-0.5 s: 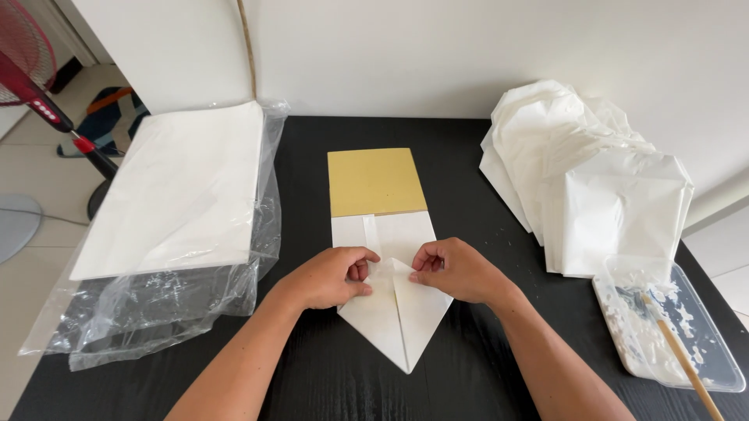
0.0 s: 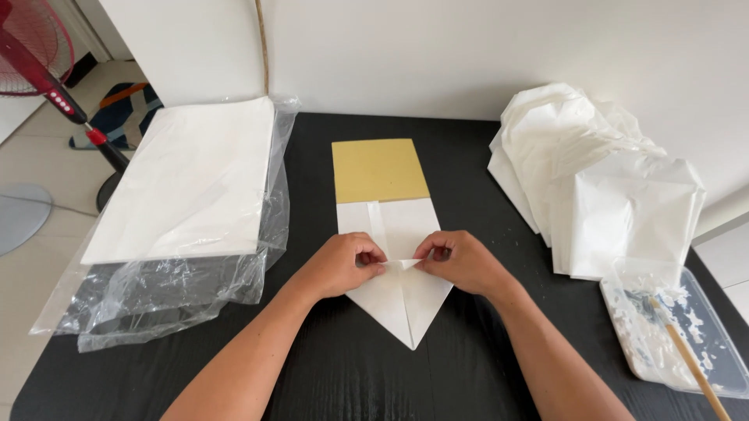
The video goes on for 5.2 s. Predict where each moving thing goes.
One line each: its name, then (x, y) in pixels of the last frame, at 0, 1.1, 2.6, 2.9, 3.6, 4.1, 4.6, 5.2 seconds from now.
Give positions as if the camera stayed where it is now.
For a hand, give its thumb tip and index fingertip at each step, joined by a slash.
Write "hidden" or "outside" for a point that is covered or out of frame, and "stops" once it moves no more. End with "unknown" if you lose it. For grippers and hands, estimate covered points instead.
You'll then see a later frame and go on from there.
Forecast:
folded white paper bag: (394, 269) (396, 269) (399, 267) (377, 263) (353, 254) (375, 255) (396, 268) (384, 271)
wooden-handled glue brush: (695, 370) (695, 370) outside outside outside outside (723, 334) (505, 210)
left hand: (381, 271)/(386, 263) (384, 285)/(401, 263) (402, 286)/(404, 257) (378, 305)/(383, 253) (349, 299)/(358, 256) (365, 281)/(373, 249) (408, 268)/(401, 246) (395, 263)/(397, 249)
right hand: (422, 270)/(417, 264) (410, 289)/(418, 272) outside outside outside outside outside (542, 176)/(534, 202)

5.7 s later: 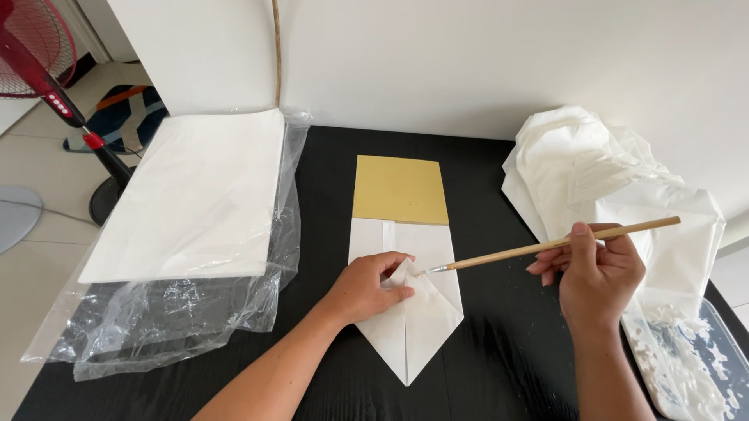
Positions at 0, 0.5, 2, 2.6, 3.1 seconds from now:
left hand: (413, 291)/(414, 264) (413, 291)/(413, 260) (409, 288)/(411, 257) (408, 288)/(402, 240) (409, 289)/(402, 239)
right hand: (578, 221)/(569, 238) (583, 234)/(577, 235) (572, 239)/(567, 241) (574, 238)/(570, 242) (584, 240)/(576, 244)

